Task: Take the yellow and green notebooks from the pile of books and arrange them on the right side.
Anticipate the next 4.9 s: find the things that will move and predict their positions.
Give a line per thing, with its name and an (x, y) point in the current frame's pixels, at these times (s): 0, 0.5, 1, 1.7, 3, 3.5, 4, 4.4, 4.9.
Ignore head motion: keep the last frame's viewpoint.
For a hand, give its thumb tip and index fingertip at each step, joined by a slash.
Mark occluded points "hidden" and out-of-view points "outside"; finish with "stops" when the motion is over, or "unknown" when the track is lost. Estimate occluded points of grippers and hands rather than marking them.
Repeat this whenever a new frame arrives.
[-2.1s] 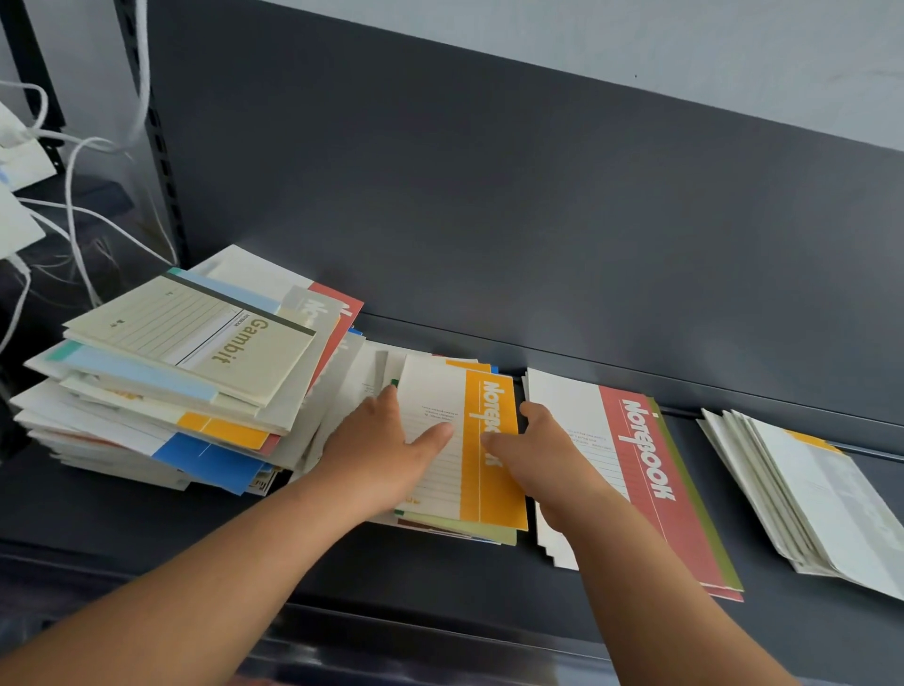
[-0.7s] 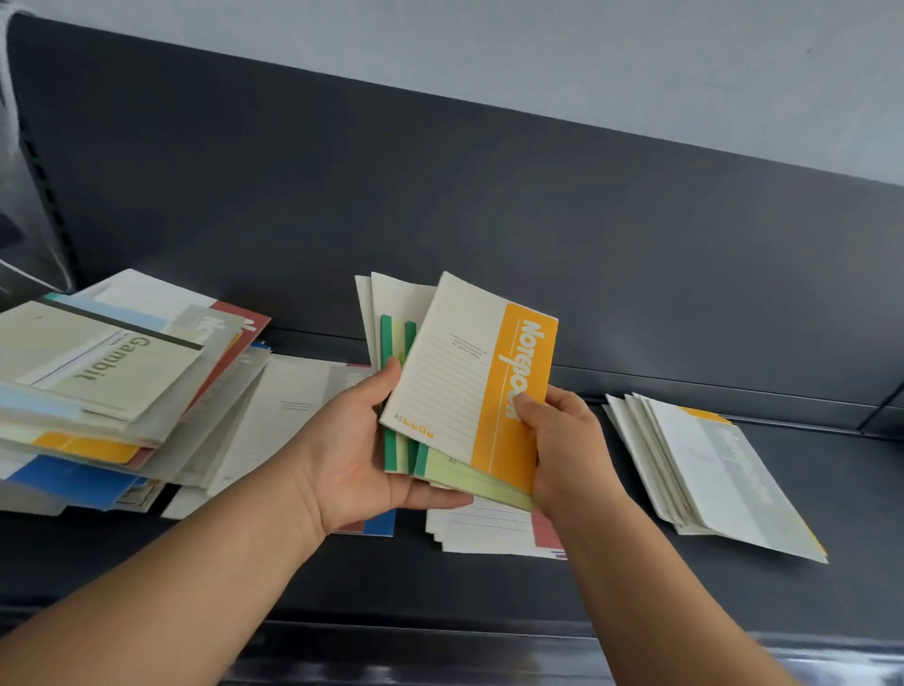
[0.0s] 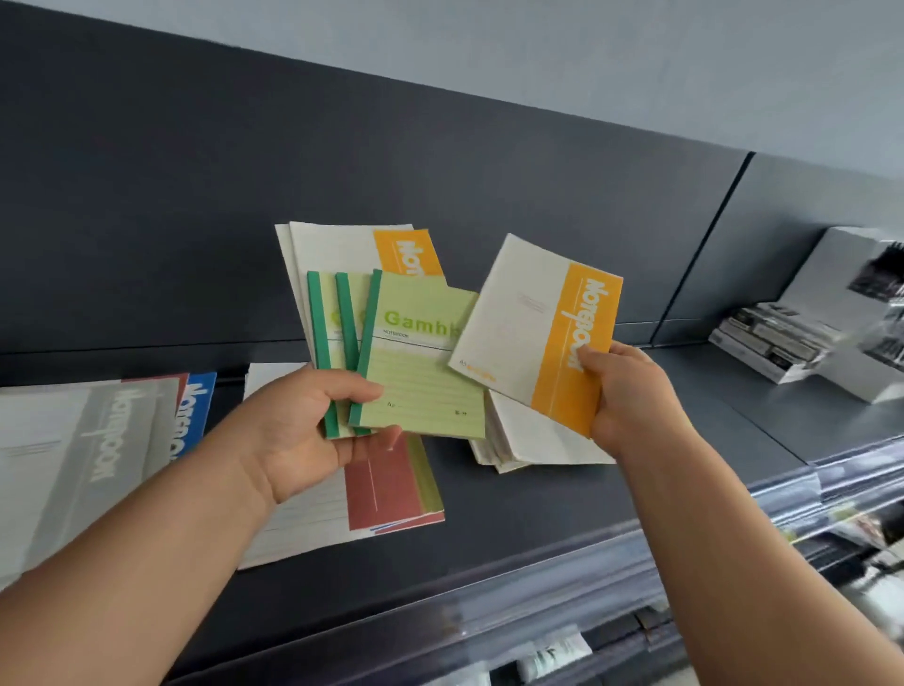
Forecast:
yellow-striped notebook: (538, 332) (541, 422) (519, 408) stops
small green Gambit notebook: (421, 356) (508, 350) (612, 368) (648, 384) (623, 402) stops
small green Gambit notebook: (355, 318) (475, 320) (592, 338) (620, 350) (659, 400) (647, 400) stops
small green Gambit notebook: (325, 325) (497, 332) (618, 340) (637, 339) (663, 357) (682, 369) (689, 393) stops
yellow-striped notebook: (367, 255) (469, 263) (585, 287) (590, 285) (601, 300) (624, 338) (634, 346) (579, 386) (526, 392)
gray-striped notebook: (290, 276) (367, 285) (495, 301) (508, 306) (519, 319) (548, 318) (538, 314) (485, 379) (436, 408)
left hand: (380, 394)/(400, 366) (543, 390)/(531, 355) (658, 392)/(651, 368) (654, 362)/(652, 349) (660, 373)/(656, 360) (674, 354)/(666, 354) (688, 355)/(656, 345) (575, 370)/(582, 364) (508, 408)/(472, 388)
right hand: (571, 353)/(574, 342) (586, 404)/(588, 410) (659, 356)/(655, 359) (693, 368)/(693, 366) (685, 379)/(692, 368) (682, 366)/(674, 350) (698, 322)/(679, 339) (629, 358)/(624, 352) (573, 367)/(568, 357)

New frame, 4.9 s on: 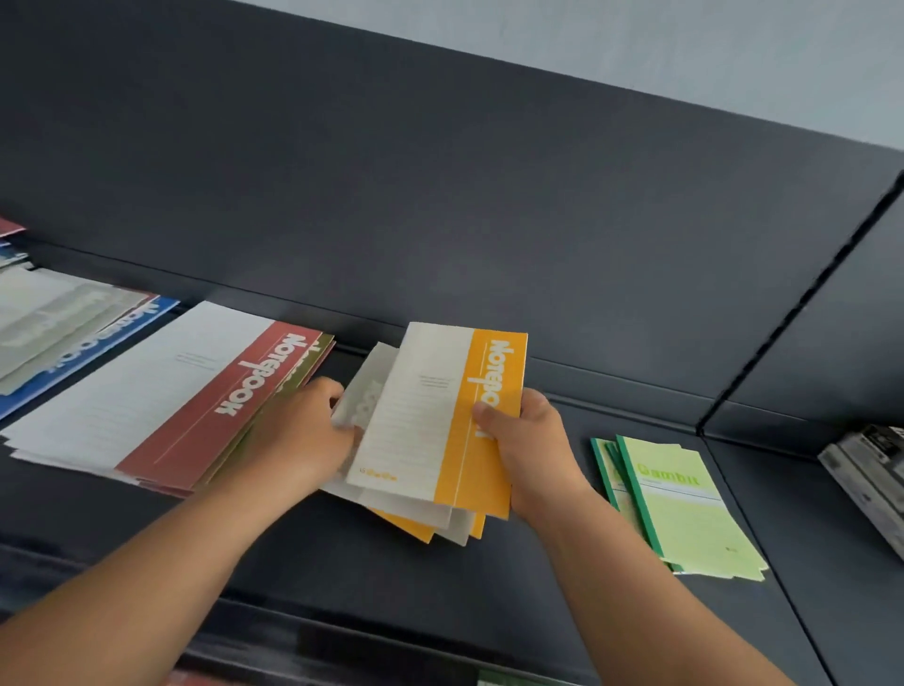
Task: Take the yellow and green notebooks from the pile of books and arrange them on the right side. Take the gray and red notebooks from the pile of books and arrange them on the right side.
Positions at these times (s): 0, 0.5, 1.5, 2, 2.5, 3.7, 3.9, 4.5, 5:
yellow-striped notebook: (441, 417) (443, 439) (473, 375) (473, 375) (473, 375) hidden hidden hidden hidden
gray-striped notebook: (364, 403) (332, 351) (446, 437) (434, 435) (428, 426) stops
gray-striped notebook: (35, 314) (35, 314) (35, 314) (35, 314) (35, 314) (35, 314) (35, 314) (1, 322) (15, 302)
large blue-striped notebook: (92, 354) (92, 354) (92, 354) (92, 354) (92, 354) (92, 354) (92, 354) outside (53, 418)
left hand: (364, 419)/(345, 383) (273, 330)/(287, 317) (387, 543)/(349, 397) (397, 517)/(338, 394) outside outside outside outside outside
right hand: (474, 401)/(481, 388) (468, 433)/(500, 412) (491, 461)/(504, 443) (420, 492)/(477, 431) (115, 473)/(169, 395) (14, 323)/(55, 323) (13, 316)/(65, 323) outside/(27, 306) (28, 311)/(62, 293)

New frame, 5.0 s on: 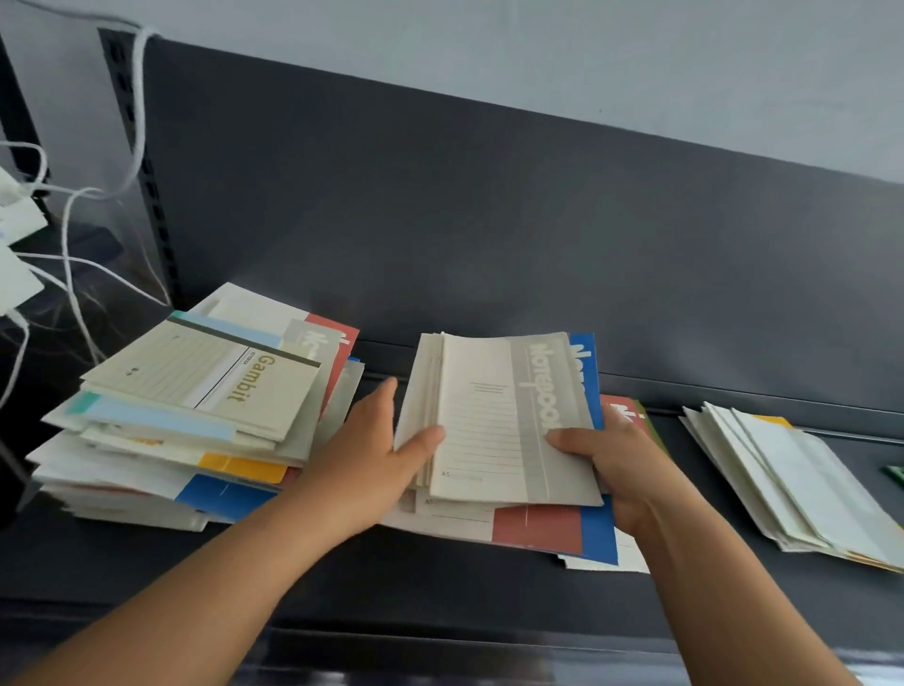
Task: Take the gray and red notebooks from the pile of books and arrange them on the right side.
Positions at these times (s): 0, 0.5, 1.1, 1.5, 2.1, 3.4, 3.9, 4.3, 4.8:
gray-striped notebook: (508, 420) (568, 427) (746, 485) outside outside outside outside outside hidden
bunch of gray-striped notebooks: (435, 410) (484, 415) (652, 445) (867, 540) (834, 433) (890, 454) outside (852, 454) (842, 487)
bunch of gray-striped notebooks: (418, 403) (465, 406) (623, 428) (816, 518) (739, 426) (826, 451) (833, 449) (841, 425) (838, 398)
large red-striped notebook: (501, 526) (556, 549) (717, 611) outside (827, 537) outside outside (894, 536) (878, 502)
large blue-striped notebook: (596, 526) (658, 554) (836, 643) outside outside outside outside outside outside
left hand: (446, 420)/(400, 363) (508, 456)/(509, 431) (700, 502)/(675, 467) outside/(883, 551) (791, 471)/(748, 433) (858, 483)/(834, 456) (860, 460)/(833, 442) (861, 452)/(817, 427) (844, 436)/(805, 414)
right hand: (544, 430)/(551, 408) (597, 435)/(608, 406) (789, 509)/(830, 497) outside outside (889, 472)/(887, 472) (893, 496)/(877, 483) (889, 498)/(873, 477) (872, 476)/(855, 441)

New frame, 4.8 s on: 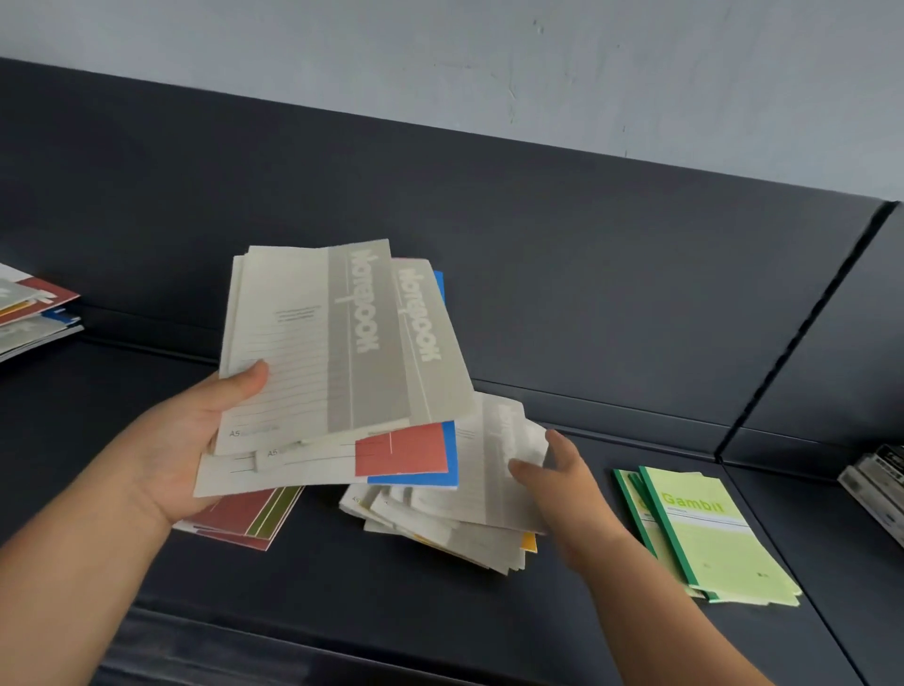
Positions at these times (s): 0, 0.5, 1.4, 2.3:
bunch of gray-striped notebooks: (480, 474) (521, 478) hidden hidden
bunch of gray-striped notebooks: (332, 347) (411, 398) (485, 462) (493, 470)
large red-striped notebook: (346, 460) (409, 514) (375, 518) (381, 469)
large blue-striped notebook: (431, 477) (473, 548) (535, 357) hidden
left hand: (272, 375)/(305, 363) (359, 411)/(375, 395) (429, 451)/(421, 415) (424, 446)/(423, 417)
right hand: (510, 463)/(540, 430) (546, 433)/(527, 434) (507, 455)/(530, 427) (511, 455)/(510, 432)

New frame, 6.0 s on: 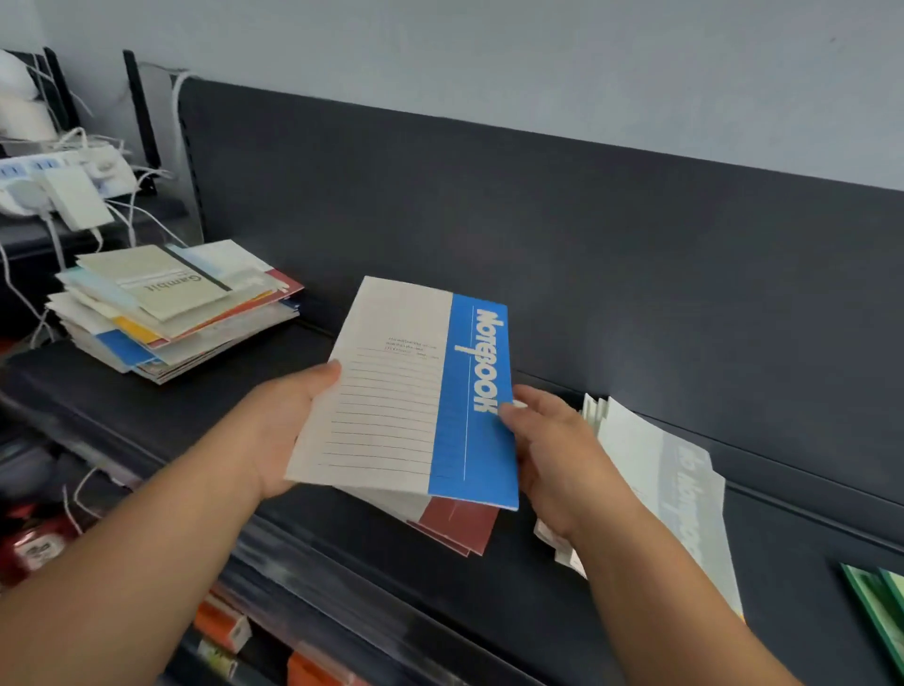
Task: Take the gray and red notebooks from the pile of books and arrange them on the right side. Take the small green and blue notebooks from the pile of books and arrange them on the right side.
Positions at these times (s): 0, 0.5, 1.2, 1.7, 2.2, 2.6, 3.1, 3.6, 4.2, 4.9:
large blue-striped notebook: (412, 392) (429, 449) (441, 443) stops
small gray-green Gambit notebook: (155, 280) (155, 280) (155, 280) (155, 280) (161, 282) (166, 291) (182, 293) (145, 257) (213, 338) outside
small blue Gambit notebook bunch: (106, 290) (106, 290) (106, 290) (106, 290) (139, 307) (150, 319) (166, 327) (106, 283) (236, 249) (809, 636)
stack of gray-striped notebooks: (243, 277) (243, 277) (243, 277) (243, 277) (240, 281) (250, 280) (269, 279) (246, 227) (365, 241) (856, 489)
left hand: (348, 368)/(367, 384) (360, 434)/(371, 401) (43, 314)/(49, 272) (75, 254)/(73, 225) (140, 259)/(136, 265) (148, 262)/(172, 251) (136, 245)/(162, 222) (111, 180)/(169, 217) (260, 333)/(280, 318) (837, 626)/(885, 685)
right hand: (496, 403)/(483, 394) (488, 469)/(497, 442) (167, 361)/(214, 345) (188, 289)/(217, 313) (201, 292)/(200, 308) (200, 295)/(218, 309) (213, 298)/(232, 300) (191, 272)/(215, 271) (326, 364)/(344, 379) outside

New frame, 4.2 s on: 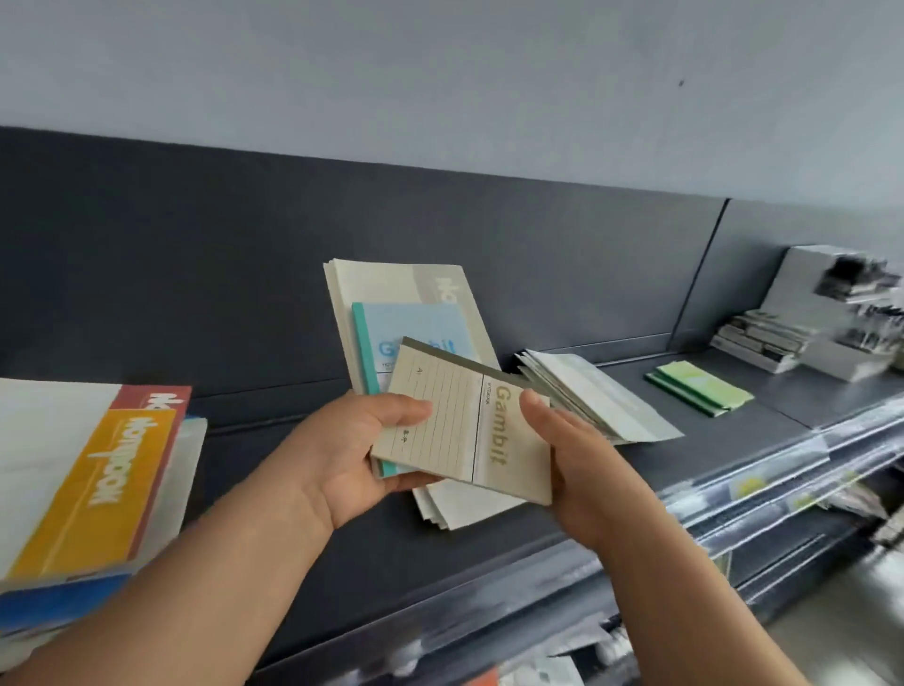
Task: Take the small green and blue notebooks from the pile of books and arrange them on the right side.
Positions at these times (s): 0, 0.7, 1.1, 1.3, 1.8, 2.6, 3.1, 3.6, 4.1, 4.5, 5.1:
small gray-green Gambit notebook: (466, 421) (837, 410) (834, 356) (810, 359) (766, 348) (833, 355) (833, 355) (833, 355) hidden hidden hidden
small blue Gambit notebook bunch: (410, 337) (773, 368) (764, 334) (752, 325) (759, 331) (767, 337) (762, 334) (736, 358) (806, 371) (806, 371) hidden
stack of gray-striped notebooks: (403, 294) (701, 323) (701, 292) (677, 288) (658, 304) (667, 308) (656, 308) (648, 330) (675, 342) (683, 349) (690, 356)
left hand: (431, 410)/(443, 386) (757, 366)/(773, 375) (746, 326)/(746, 330) (722, 317)/(724, 323) (726, 350)/(702, 329) (747, 346)/(720, 342) (724, 349)/(708, 340) (694, 333)/(684, 330) (739, 325)/(727, 333) (738, 346)/(726, 335) (739, 359)/(730, 344)
right hand: (512, 397)/(495, 409) (849, 449)/(833, 414) (864, 360)/(851, 360) (836, 347)/(815, 351) (735, 354)/(717, 355) (733, 352)/(708, 347) (725, 353)/(713, 348) (720, 365)/(713, 362) (726, 333)/(712, 339) (734, 349)/(712, 344) (742, 355)/(722, 343)

